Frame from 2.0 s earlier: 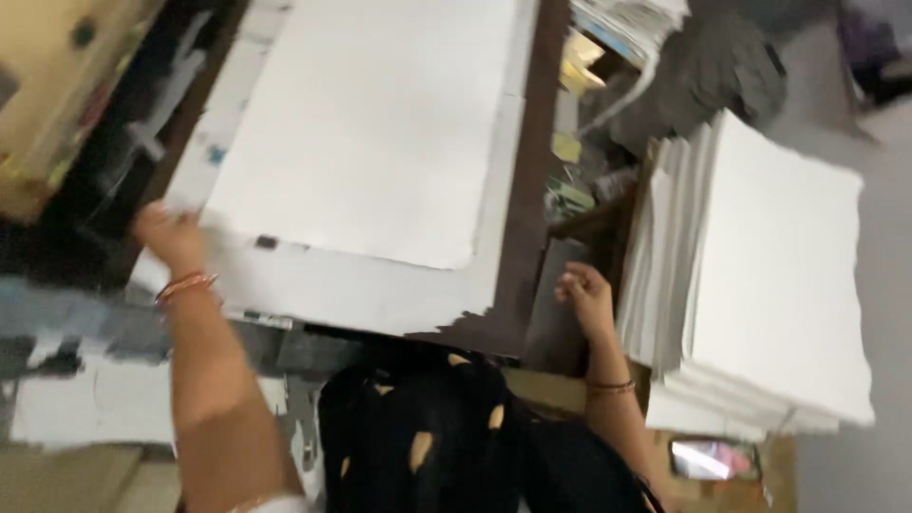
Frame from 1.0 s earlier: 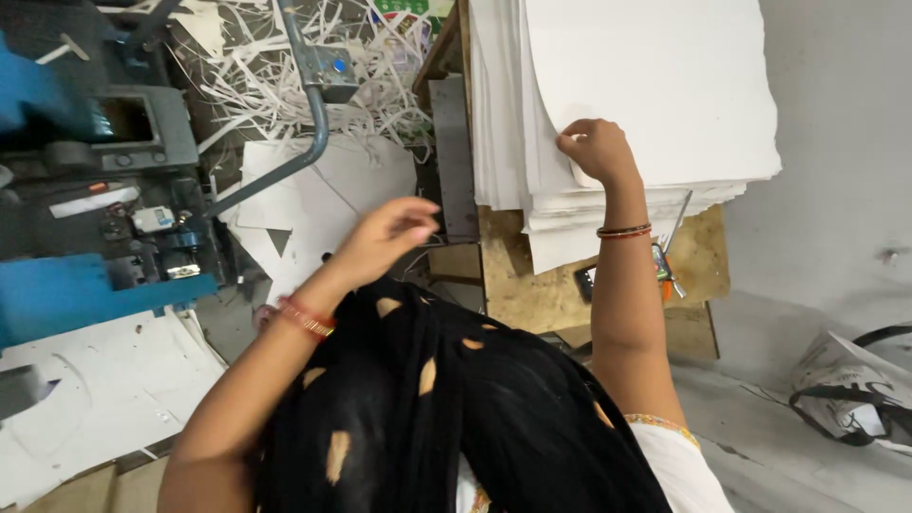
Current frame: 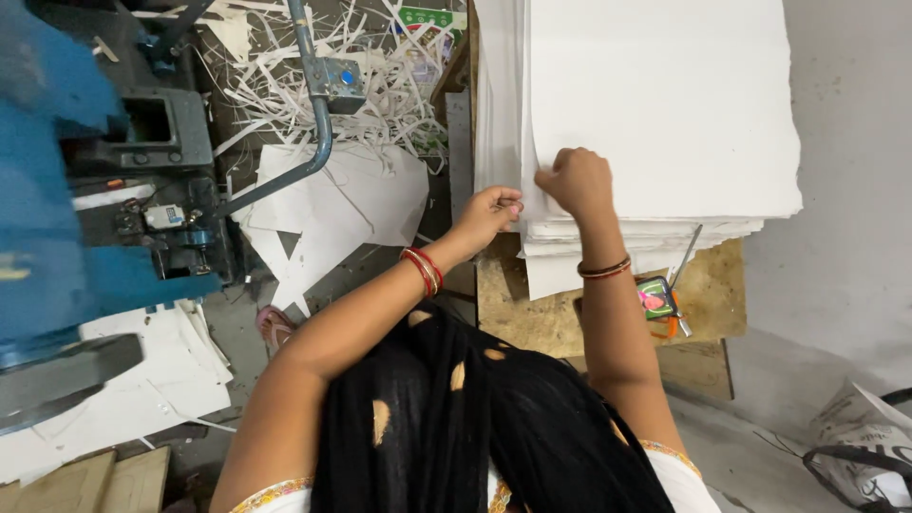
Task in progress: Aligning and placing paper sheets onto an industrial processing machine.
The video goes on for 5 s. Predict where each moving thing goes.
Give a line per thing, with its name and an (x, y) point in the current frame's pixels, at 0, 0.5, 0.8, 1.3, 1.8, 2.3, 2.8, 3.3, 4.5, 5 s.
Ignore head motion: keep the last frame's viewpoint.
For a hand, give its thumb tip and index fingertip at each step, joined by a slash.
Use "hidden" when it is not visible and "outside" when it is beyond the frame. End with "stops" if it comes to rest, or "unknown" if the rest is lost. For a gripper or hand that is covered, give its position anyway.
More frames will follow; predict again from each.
large white paper sheet: (660, 93) (646, 82) (614, 58) (540, 110) outside (1, 14) outside stops
large white paper sheet: hidden hidden hidden (681, 67) (681, 67) (681, 67) (681, 67) (641, 88) (565, 92) (551, 63)
left hand: (516, 207)/(521, 196) (547, 183)/(549, 188) (530, 191)/(535, 183) (415, 117)/(421, 105) outside outside outside (2, 355)/outside (460, 163)/(464, 149) (405, 118)/(409, 112)
right hand: (541, 175)/(560, 173) (540, 168)/(556, 168) (650, 199)/(656, 187) (591, 266)/(594, 256) (363, 97)/(369, 78) (252, 167)/(270, 127) (448, 147)/(451, 129) (530, 167)/(558, 142) (605, 239)/(621, 234) (654, 281)/(677, 286)

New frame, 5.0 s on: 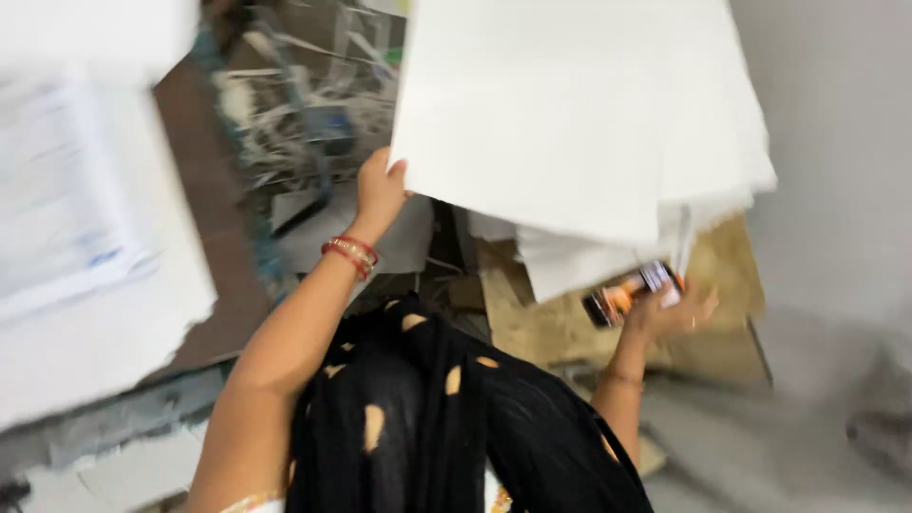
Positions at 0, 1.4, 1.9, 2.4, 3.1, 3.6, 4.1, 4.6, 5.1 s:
large white paper sheet: (530, 93) (149, 90) (80, 167) (80, 167) (80, 167) (80, 167) (80, 167) hidden hidden
large white paper sheet: (712, 107) (712, 107) (712, 107) (594, 72) (614, 76) (595, 77) (593, 83) (584, 84) (573, 71)
left hand: (403, 160)/(407, 155) outside unknown
right hand: (666, 278)/(691, 280) (257, 249)/(267, 225) (467, 204)/(471, 198) (502, 180)/(522, 152) (514, 157)/(529, 144) (502, 162)/(520, 169) (499, 169)/(518, 160) (500, 171)/(516, 170) (497, 164)/(514, 174)

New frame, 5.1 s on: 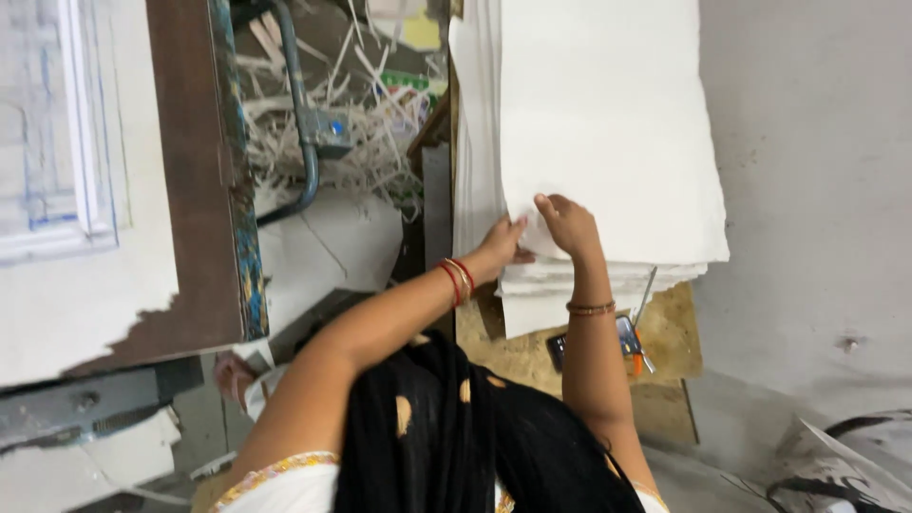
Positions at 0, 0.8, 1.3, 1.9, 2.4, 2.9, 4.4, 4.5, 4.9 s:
large white paper sheet: (606, 121) (509, 149) (524, 187) (506, 112) outside (43, 97) (12, 203) stops
large white paper sheet: hidden (728, 213) (728, 213) (728, 213) (728, 213) (728, 213) (561, 134) (573, 130) (585, 162)
left hand: (526, 223)/(528, 220) (361, 254)/(358, 232) (356, 234)/(353, 223) (334, 81)/(337, 82) outside outside unknown
right hand: (533, 201)/(543, 210) (593, 309)/(601, 305) (588, 332)/(582, 319) (516, 286)/(519, 265) (382, 165)/(382, 124) (237, 235)/(245, 212) (492, 205)/(497, 193) (507, 212)/(525, 200) (514, 229)/(533, 211)

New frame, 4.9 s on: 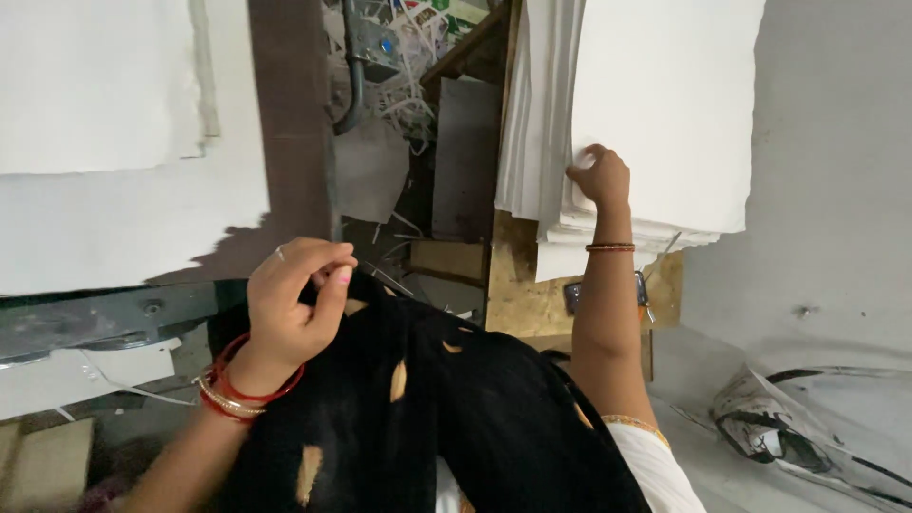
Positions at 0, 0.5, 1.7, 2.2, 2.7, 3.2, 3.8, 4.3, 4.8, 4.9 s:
large white paper sheet: (663, 107) (670, 112) (682, 90) (604, 86) outside outside outside (7, 15) stops
large white paper sheet: hidden hidden hidden (647, 68) (647, 68) (647, 68) (647, 68) (647, 68) (653, 93) (661, 94)
left hand: (342, 264)/(341, 250) (470, 229)/(476, 214) (579, 181)/(583, 179) (469, 161)/(470, 151) outside outside outside outside outside (24, 167)/outside
right hand: (568, 171)/(588, 155) (585, 160)/(593, 152) (601, 155)/(608, 153) (606, 267)/(624, 270) (522, 137)/(517, 120) (277, 104)/(278, 82) (288, 130)/(297, 112) (567, 154)/(566, 149) (546, 159)/(572, 133) (562, 155)/(581, 135)

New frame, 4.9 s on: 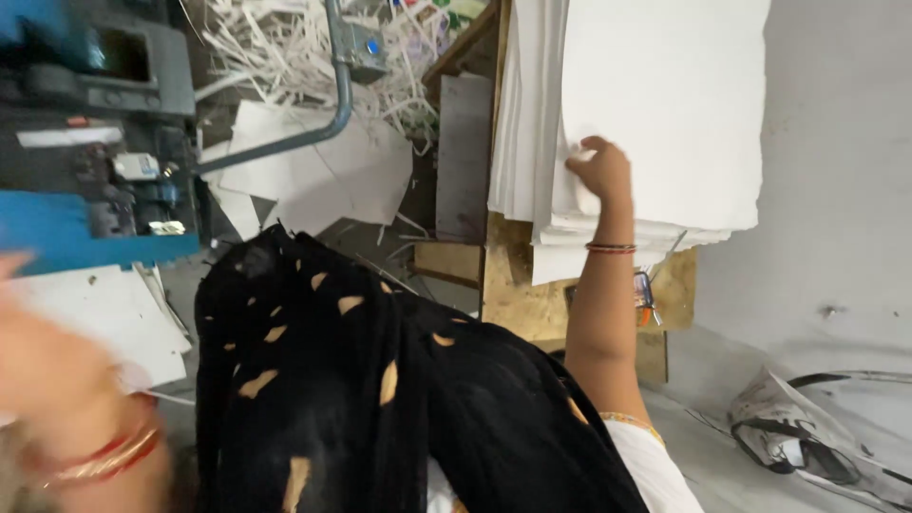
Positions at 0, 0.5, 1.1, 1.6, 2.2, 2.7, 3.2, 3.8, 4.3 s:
large white paper sheet: (663, 103) (699, 106) (696, 123) (659, 89) outside outside outside (104, 82) (104, 82)
large white paper sheet: hidden hidden hidden hidden (598, 99) (598, 99) (598, 99) (598, 99) (655, 104)
left hand: (88, 218)/(18, 185) (474, 195)/(479, 169) (584, 201)/(579, 181) (538, 188)/(545, 174) (371, 25)/(375, 0) outside outside outside (117, 210)/(40, 162)
right hand: (567, 165)/(584, 145) (572, 164)/(606, 139) (596, 162)/(608, 154) (727, 247)/(747, 251) (584, 204)/(580, 195) (312, 90)/(310, 70) (266, 148)/(266, 142) (490, 152)/(486, 142) (564, 173)/(577, 167)

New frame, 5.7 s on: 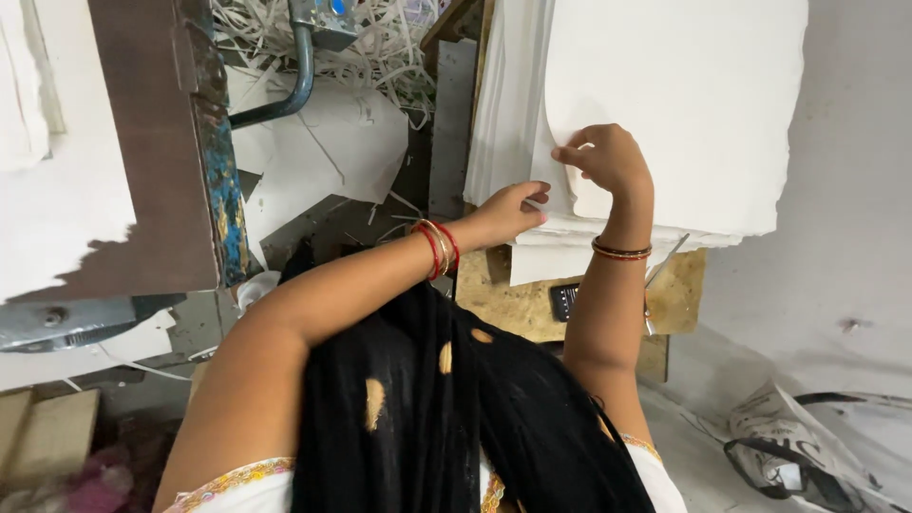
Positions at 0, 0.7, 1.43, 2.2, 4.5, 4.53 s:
large white paper sheet: (673, 103) (694, 79) (687, 90) (685, 88) hidden hidden
left hand: (543, 218)/(548, 188) (515, 231)/(519, 219) (548, 186)/(549, 170) (547, 181)/(550, 178) unknown
right hand: (556, 155)/(570, 156) (542, 162)/(564, 156) (567, 146)/(579, 146) (548, 153)/(571, 150) (432, 239)/(456, 210) (415, 228)/(437, 198)

